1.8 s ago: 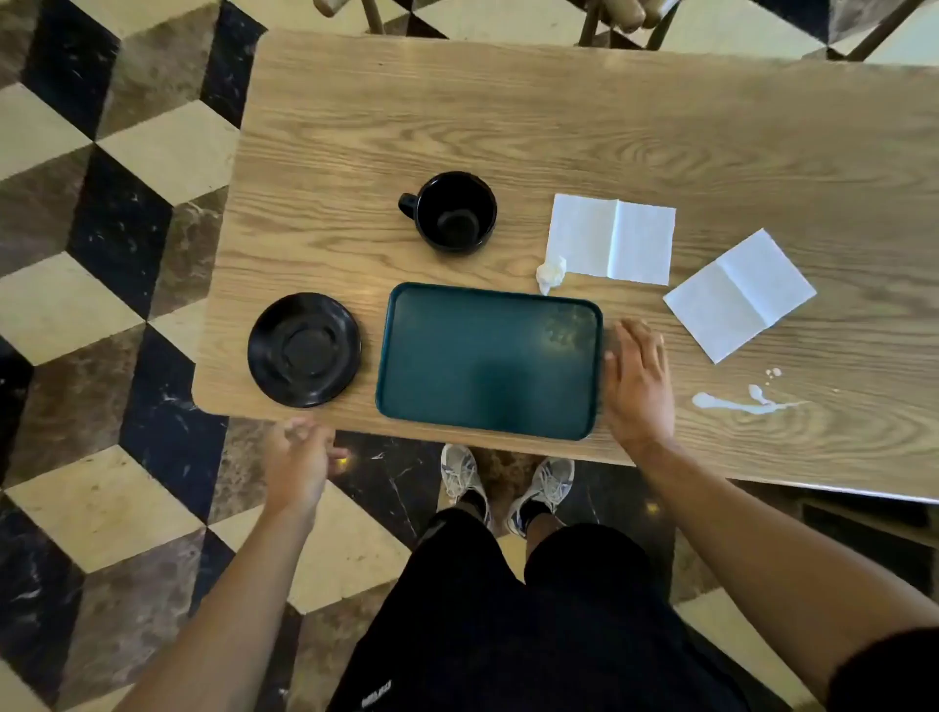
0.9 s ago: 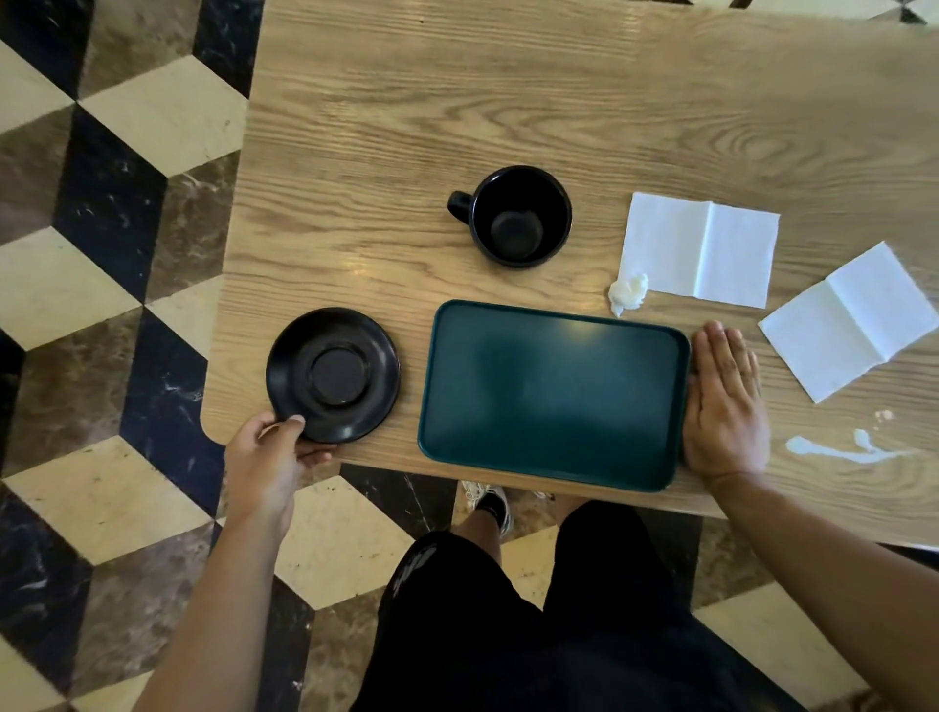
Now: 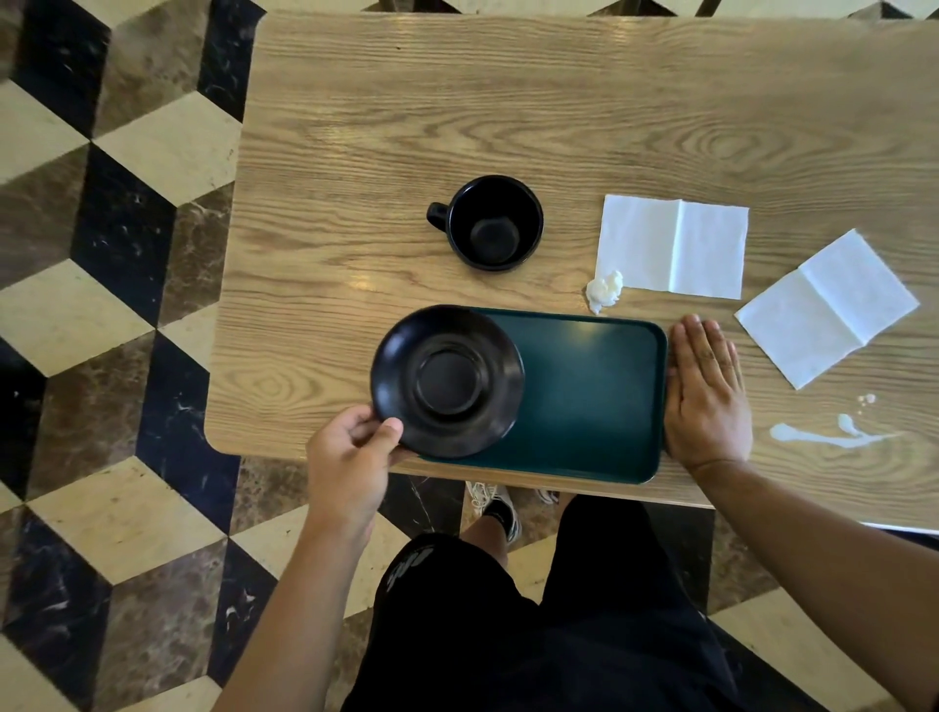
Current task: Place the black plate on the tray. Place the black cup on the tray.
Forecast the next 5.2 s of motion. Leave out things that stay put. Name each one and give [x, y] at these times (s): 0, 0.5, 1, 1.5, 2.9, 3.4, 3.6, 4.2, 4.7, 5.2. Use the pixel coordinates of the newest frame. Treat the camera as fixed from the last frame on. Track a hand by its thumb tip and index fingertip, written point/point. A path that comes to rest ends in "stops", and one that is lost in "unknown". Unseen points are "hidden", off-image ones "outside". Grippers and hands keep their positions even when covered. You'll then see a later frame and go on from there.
black plate: [448, 382] [484, 391] [477, 394] [466, 406] stops
black cup: [494, 223] [494, 223] [494, 223] [494, 223] [494, 223] [494, 223] [494, 223] [489, 222] [557, 248] [576, 337]
left hand: [393, 422]/[394, 411] [427, 419]/[426, 406] [428, 416]/[424, 410] [417, 426]/[405, 414] [406, 311]/[397, 278] stops
right hand: [682, 367]/[688, 328] [684, 366]/[689, 328] [685, 366]/[689, 328] [686, 368]/[689, 328] [684, 369]/[687, 329] [699, 367]/[687, 332] [623, 271]/[630, 246] [469, 277]/[513, 171] [528, 313]/[584, 205] [542, 391]/[597, 283]

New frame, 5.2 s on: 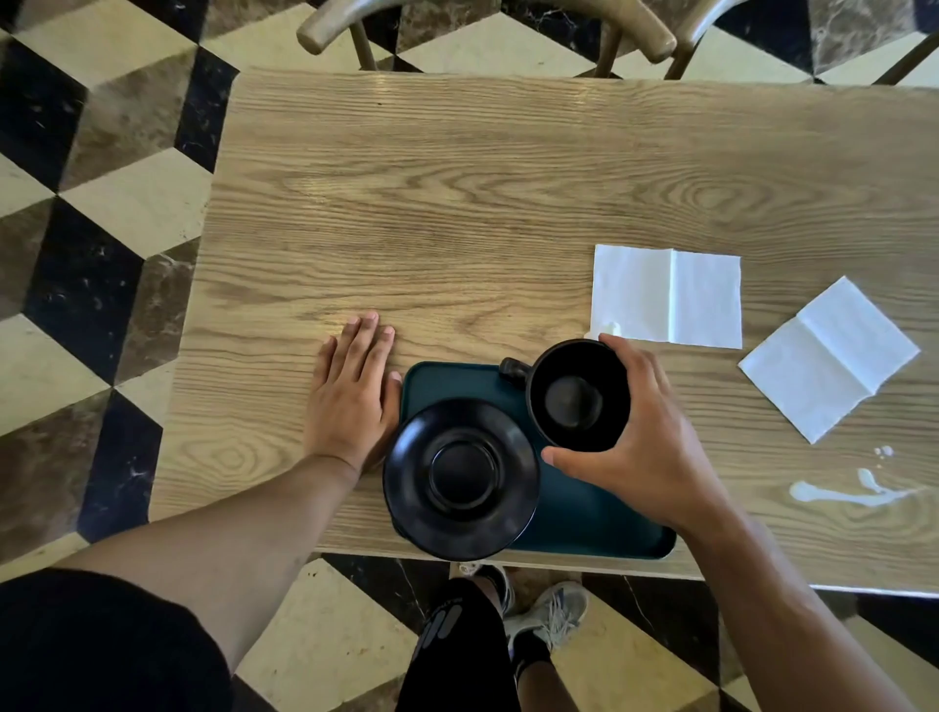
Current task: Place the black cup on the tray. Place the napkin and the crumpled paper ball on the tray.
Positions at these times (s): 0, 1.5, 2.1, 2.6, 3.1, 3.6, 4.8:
white paper napkin: [668, 297] [657, 288] [700, 366] [630, 567] [604, 499] [602, 494] [550, 505]
right hand: [546, 458]/[600, 336] [674, 302]/[676, 300] [737, 384]/[748, 371] [637, 529]/[621, 528] [626, 475]/[628, 433] [609, 510]/[615, 471] [822, 368]/[837, 354]

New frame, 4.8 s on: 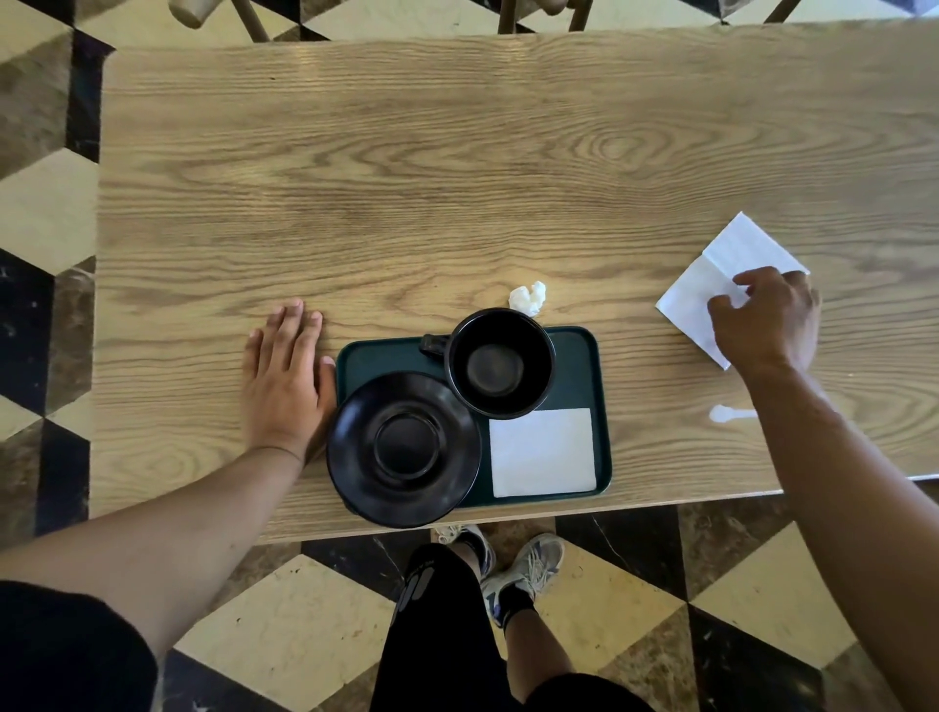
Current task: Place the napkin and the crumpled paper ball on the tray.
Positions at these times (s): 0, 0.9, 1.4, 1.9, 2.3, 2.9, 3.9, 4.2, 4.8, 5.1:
white paper napkin: [725, 283] [603, 467] [544, 471] [542, 452] [539, 453] [537, 456] [548, 456] stops
crumpled paper ball: [527, 298] [527, 298] [527, 298] [527, 298] [527, 298] [527, 298] [574, 380] [569, 388] stops
right hand: [727, 299]/[740, 285] [594, 467]/[593, 448] [543, 432]/[541, 422] [572, 424]/[569, 405] [560, 445]/[555, 419] [565, 435]/[557, 417] [585, 393]/[578, 377] [571, 402]/[572, 373] [589, 423]/[589, 395] [588, 421]/[590, 409]

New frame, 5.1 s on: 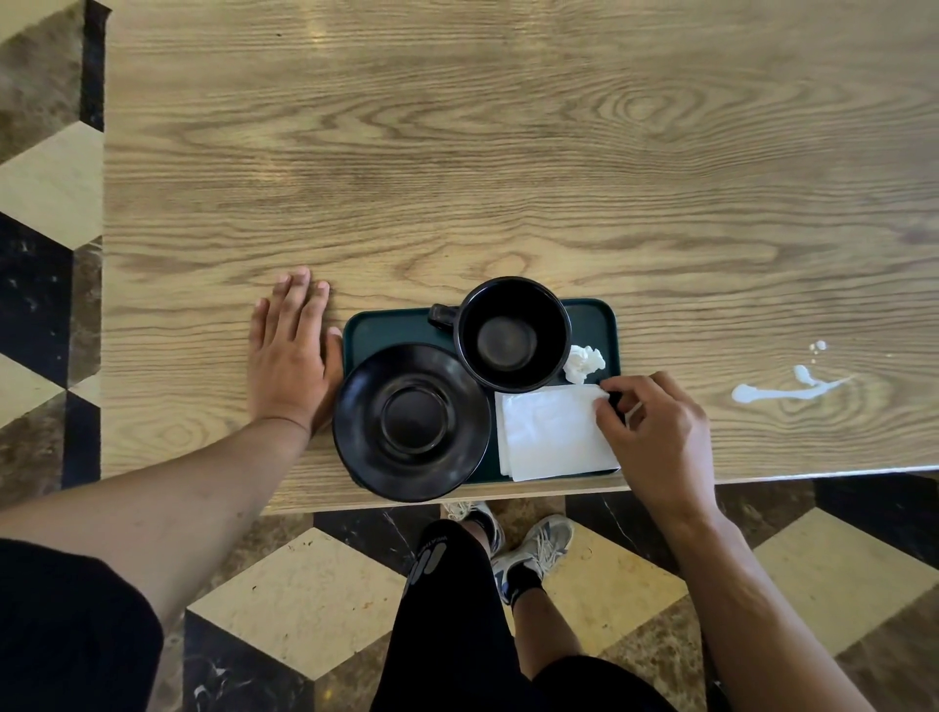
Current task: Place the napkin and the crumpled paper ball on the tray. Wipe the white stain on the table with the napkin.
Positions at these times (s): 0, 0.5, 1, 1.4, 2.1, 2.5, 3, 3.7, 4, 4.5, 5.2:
white paper napkin: [559, 432] [555, 434] [556, 441] [686, 433] [919, 413] outside outside [871, 290] [821, 337] [847, 370] [764, 387]
left hand: [324, 325]/[311, 285] [325, 326]/[312, 285] [315, 330]/[313, 291] [341, 234]/[347, 234] [753, 300]/[766, 238] [736, 293]/[763, 235] stops
right hand: [603, 401]/[606, 388] [601, 413]/[608, 410] [611, 425]/[614, 406] [742, 429]/[725, 408] [936, 420]/[936, 405] outside [914, 346]/[922, 340] [847, 319]/[833, 302] [816, 369]/[790, 365] [815, 388]/[815, 370] [770, 414]/[744, 399]

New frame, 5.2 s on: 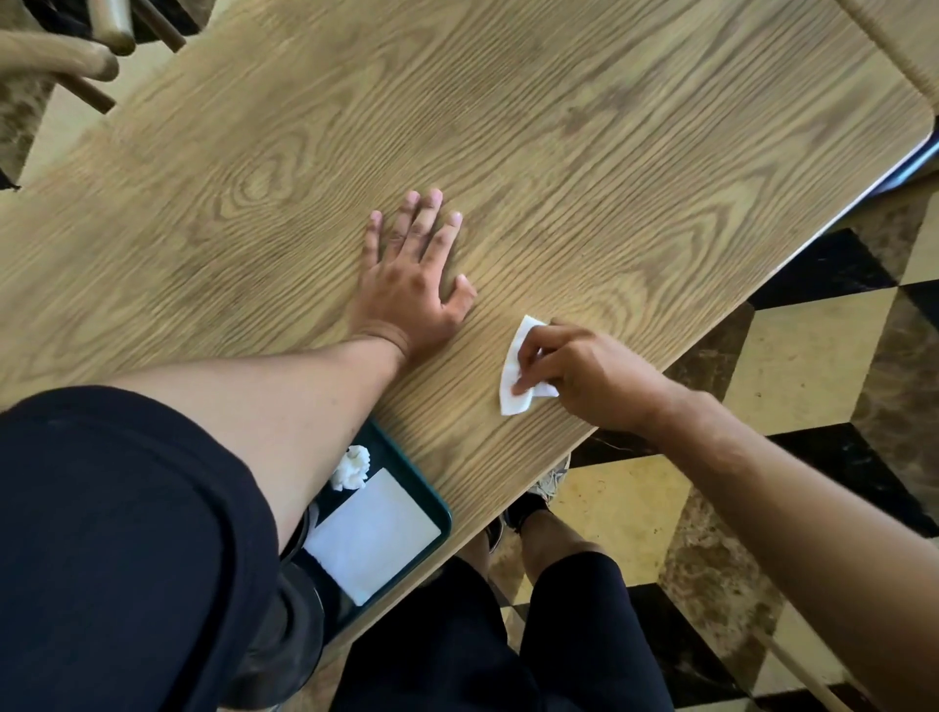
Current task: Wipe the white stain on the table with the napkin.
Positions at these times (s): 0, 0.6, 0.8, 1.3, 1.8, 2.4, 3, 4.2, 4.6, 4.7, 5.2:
white paper napkin: [519, 367] [517, 376] [575, 334] [564, 350] [540, 357] [516, 397] [642, 248] [509, 376] [603, 312] [599, 311] [512, 327]
left hand: [459, 276]/[445, 213] [458, 276]/[443, 213] [457, 276]/[442, 212] [456, 275]/[443, 212] [456, 275]/[443, 212] [456, 275]/[444, 213] [456, 274]/[444, 214] [456, 276]/[444, 214] [452, 278]/[440, 218] [454, 281]/[437, 226] [507, 423]/[473, 376]
right hand: [556, 370]/[522, 378] [548, 390]/[522, 393] [607, 331]/[583, 335] [587, 358]/[563, 366] [541, 377]/[535, 375] [521, 419]/[517, 408] [655, 251]/[652, 256] [527, 380]/[527, 376] [608, 318]/[596, 311] [606, 315]/[592, 302] [520, 332]/[493, 322]

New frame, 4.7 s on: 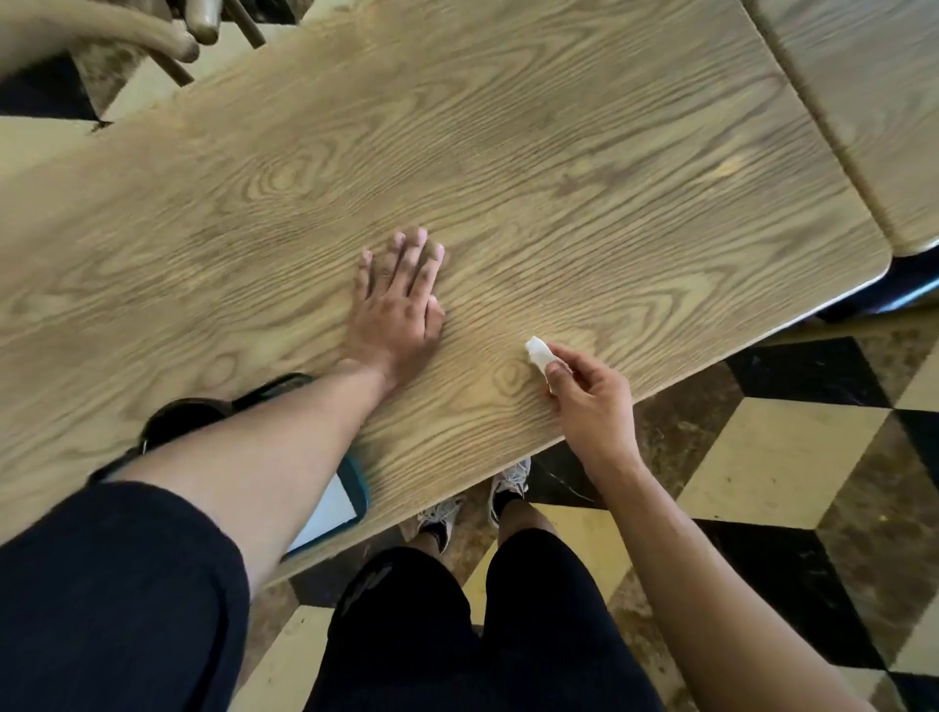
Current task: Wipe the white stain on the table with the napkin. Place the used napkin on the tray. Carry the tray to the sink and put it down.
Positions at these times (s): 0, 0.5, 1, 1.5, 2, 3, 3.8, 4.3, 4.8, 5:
black plate: [192, 560] [192, 560] [192, 560] [192, 560] [192, 560] [192, 560] [192, 560] [196, 539] [183, 547] [163, 567]
black cup: [186, 423] [186, 423] [186, 423] [186, 423] [186, 423] [186, 423] [186, 423] [215, 444] [200, 451] [173, 469]
white paper napkin: [326, 512] [326, 512] [326, 512] [326, 512] [326, 512] [326, 512] [326, 512] [309, 498] [296, 506] [277, 520]
white paper napkin: [543, 357] [458, 352] [263, 406] [276, 403] [276, 403] [276, 403] [276, 403] [288, 397] [277, 405] [253, 418]
crumpled paper ball: [296, 438] [296, 438] [296, 438] [296, 438] [296, 438] [296, 438] [296, 438] [308, 432] [296, 437] [272, 450]
dark green tray: [315, 492] [315, 492] [315, 492] [315, 492] [315, 492] [315, 492] [292, 463] [304, 463] [296, 465] [280, 475]
left hand: [430, 300]/[429, 249] [443, 436]/[424, 386] [446, 500]/[429, 449] [438, 519]/[429, 460] [348, 631]/[361, 608] [219, 668]/[208, 687] [84, 557]/[128, 565] [117, 543]/[137, 540] [108, 547]/[133, 545] [87, 568]/[112, 564]
right hand: [549, 362]/[538, 348] [466, 358]/[443, 343] [283, 396]/[262, 397] [414, 431]/[402, 400] [444, 559]/[446, 534] [387, 583]/[409, 586] [341, 434]/[344, 463] [354, 418]/[351, 451] [341, 428]/[320, 448] [321, 439]/[299, 465]

